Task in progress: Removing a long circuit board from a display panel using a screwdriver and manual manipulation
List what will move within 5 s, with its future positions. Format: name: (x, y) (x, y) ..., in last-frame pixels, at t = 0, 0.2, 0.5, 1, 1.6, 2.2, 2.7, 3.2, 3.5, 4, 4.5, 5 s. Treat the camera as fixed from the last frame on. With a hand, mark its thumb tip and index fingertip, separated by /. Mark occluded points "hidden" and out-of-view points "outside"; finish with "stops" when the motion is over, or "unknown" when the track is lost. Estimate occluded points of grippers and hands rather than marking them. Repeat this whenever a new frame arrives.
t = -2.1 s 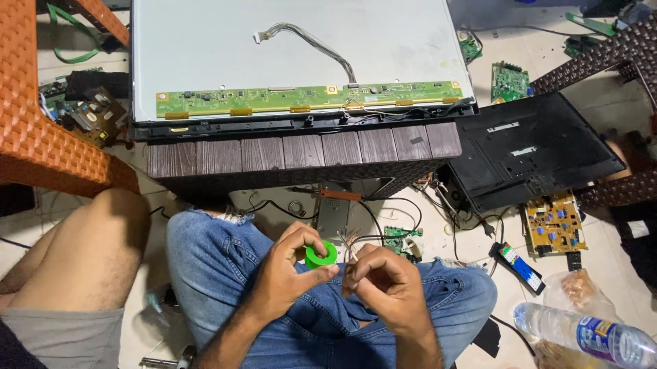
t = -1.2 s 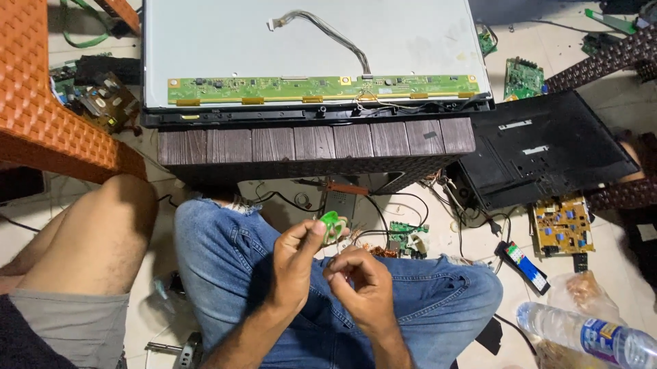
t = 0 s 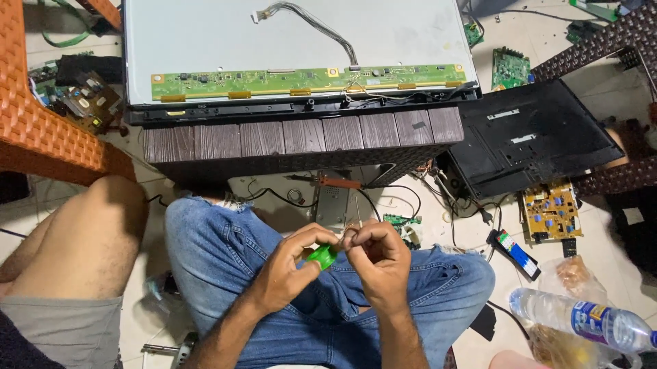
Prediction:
green solder wire spool: (321, 257) (306, 255) (292, 249) (234, 119) (321, 28) (324, 63) (326, 54) stops
red-handled screwdriver: (358, 217) (353, 217) (354, 215) (410, 206) (460, 10) (416, 46) (421, 43) (420, 44) (418, 46) (418, 47) (425, 45) (417, 52)
left hand: (322, 263)/(341, 248) (326, 249)/(330, 260) (318, 241)/(321, 249) (261, 102)/(258, 112) (346, 36)/(344, 47) (339, 57)/(332, 63) (343, 51)/(341, 55) (347, 56)/(349, 58) (346, 60)/(346, 62) (345, 59)/(345, 61) (337, 51)/(340, 58) (341, 49)/(340, 56)
right hand: (350, 242)/(355, 244) (344, 240)/(350, 244) (347, 239)/(352, 240) (415, 220)/(405, 179) (450, 11)/(429, 27) (411, 40)/(410, 46) (419, 34)/(415, 44) (418, 35)/(414, 44) (416, 36)/(412, 43) (415, 37)/(412, 43) (414, 40)/(418, 46) (416, 38)/(414, 48)

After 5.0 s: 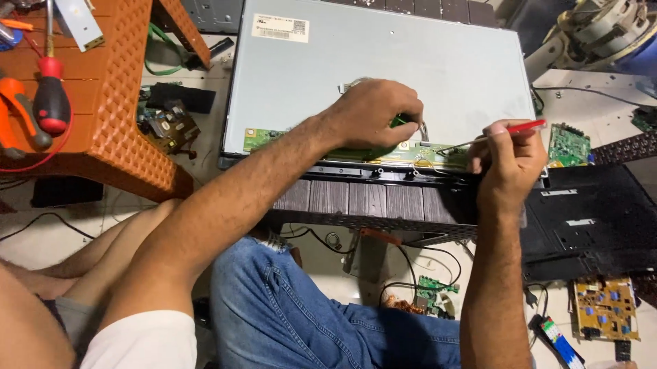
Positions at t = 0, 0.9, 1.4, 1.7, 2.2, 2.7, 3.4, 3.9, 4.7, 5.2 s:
green solder wire spool: (399, 121) (392, 117) (392, 116) (393, 116) (393, 116) (393, 116) (392, 117) (391, 118) (386, 110) (388, 112)

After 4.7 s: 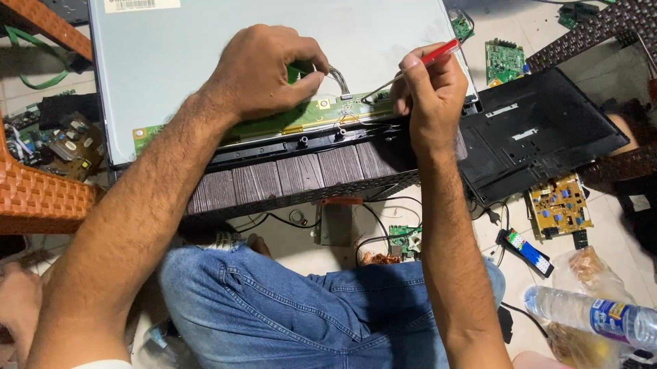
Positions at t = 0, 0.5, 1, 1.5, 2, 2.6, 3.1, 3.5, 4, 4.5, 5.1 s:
green solder wire spool: (295, 73) (298, 74) (297, 75) (297, 77) (300, 80) (263, 33) (266, 34) (264, 27) stops
left hand: (322, 71)/(325, 70) (322, 74)/(324, 72) (320, 74)/(321, 73) (317, 78)/(319, 81) (320, 78)/(320, 84) (272, 25)/(270, 28) (279, 26)/(278, 31) (287, 9)/(285, 17) (291, 4)/(284, 8) (289, 7)/(283, 12) (285, 7)/(281, 14)

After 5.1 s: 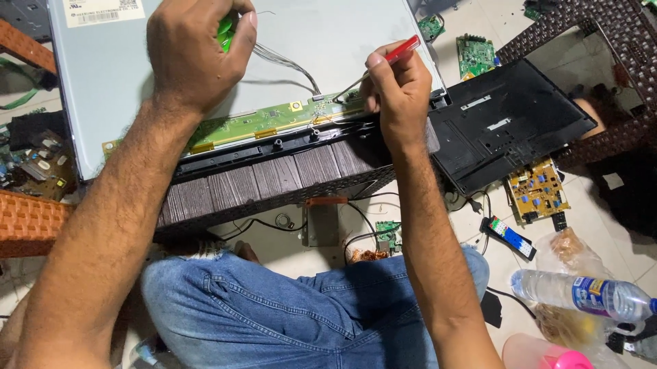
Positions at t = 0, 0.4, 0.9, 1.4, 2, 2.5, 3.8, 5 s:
green solder wire spool: (226, 34) (230, 38) (99, 110) (101, 131) (68, 133) (65, 141) (62, 136) (55, 135)
red-handled screwdriver: (379, 68) (380, 68) (374, 70) (498, 53) (438, 73) (460, 93) (456, 98) (433, 67)
left hand: (248, 15)/(245, 22) (245, 23)/(243, 28) (118, 89)/(123, 91) (112, 106)/(112, 109) (69, 103)/(72, 111) (70, 112)/(73, 110) (68, 101)/(71, 102) (52, 106)/(65, 102)
right hand: (373, 58)/(372, 65) (373, 58)/(373, 64) (371, 58)/(372, 65) (505, 49)/(493, 37) (428, 72)/(435, 55) (451, 85)/(453, 74) (445, 86)/(443, 75) (416, 59)/(418, 54)

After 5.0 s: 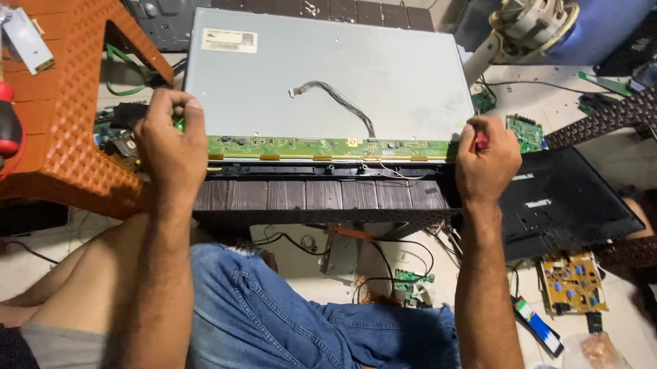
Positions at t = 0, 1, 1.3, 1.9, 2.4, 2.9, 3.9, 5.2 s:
left hand: (186, 104)/(194, 103) (192, 102)/(195, 107) (193, 104)/(196, 108) (192, 105)/(196, 109) (191, 107)/(194, 109) (189, 108)/(191, 110) (201, 106)/(204, 112) (198, 102)/(203, 108)
right hand: (466, 127)/(468, 123) (474, 116)/(471, 127) (475, 119)/(471, 130) (477, 121)/(473, 131) (480, 126)/(475, 134) (485, 125)/(476, 132) (475, 119)/(474, 127) (476, 117)/(482, 123)

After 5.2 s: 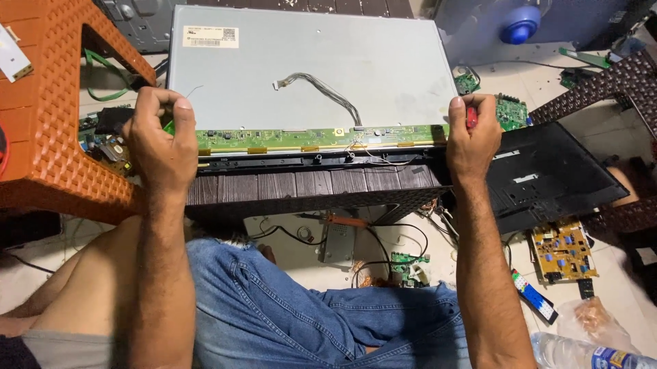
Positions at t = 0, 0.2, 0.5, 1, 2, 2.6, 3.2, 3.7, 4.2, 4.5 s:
green solder wire spool: (169, 127) (165, 128) (154, 132) (140, 138) (152, 143) (157, 146) (157, 143) (157, 140) (168, 142) (168, 138)
red-handled screwdriver: (470, 114) (471, 115) (473, 115) (484, 119) (503, 132) (505, 137) (503, 138) (500, 133) (492, 115) (489, 118)
long green circuit board: (318, 138) (318, 137) (319, 136) (319, 137) (319, 148) (321, 160) (322, 160) (321, 156) (318, 143) (318, 147)
left hand: (176, 99)/(181, 105) (176, 100)/(179, 104) (166, 101)/(169, 107) (150, 107)/(153, 110) (153, 114)/(151, 115) (160, 115)/(164, 120) (166, 113)/(170, 119) (170, 111)/(175, 118) (166, 127)/(170, 123) (170, 117)/(181, 126)
right hand: (454, 96)/(461, 102) (457, 99)/(462, 103) (460, 100)/(463, 103) (474, 104)/(474, 106) (506, 113)/(494, 116) (508, 114)/(491, 120) (508, 112)/(490, 121) (504, 111)/(490, 119) (502, 105)/(489, 116) (498, 107)/(489, 118)

